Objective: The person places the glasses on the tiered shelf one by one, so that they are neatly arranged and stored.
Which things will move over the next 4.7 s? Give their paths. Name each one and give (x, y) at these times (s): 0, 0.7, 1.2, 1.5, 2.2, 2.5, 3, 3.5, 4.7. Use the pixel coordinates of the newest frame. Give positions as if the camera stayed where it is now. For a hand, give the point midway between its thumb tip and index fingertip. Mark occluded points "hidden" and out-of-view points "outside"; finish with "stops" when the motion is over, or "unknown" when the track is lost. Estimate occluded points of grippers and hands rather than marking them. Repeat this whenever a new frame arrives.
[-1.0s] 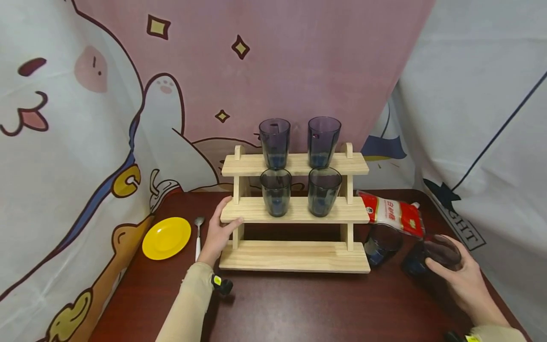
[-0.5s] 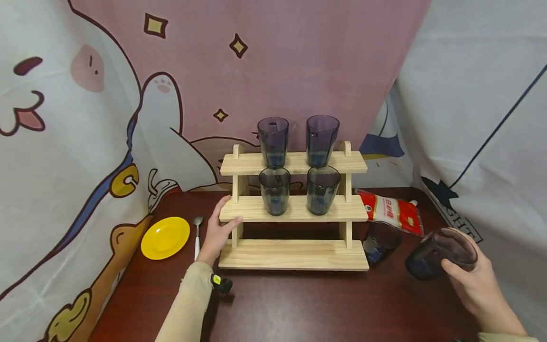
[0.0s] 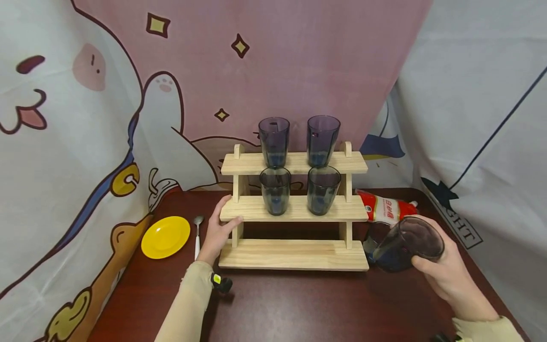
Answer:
dark tinted glass cup: (408, 244) (328, 236) (297, 240) (290, 242) (280, 241) stops
right hand: (412, 234) (329, 231) (296, 236) (288, 237) (278, 238) (275, 238) (284, 240) (316, 245) (398, 230)

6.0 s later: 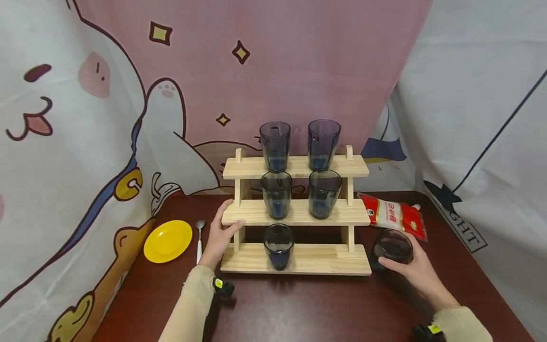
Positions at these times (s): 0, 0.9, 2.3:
dark tinted glass cup: (391, 251) (407, 252) (328, 246)
right hand: (391, 244) (410, 244) (330, 241)

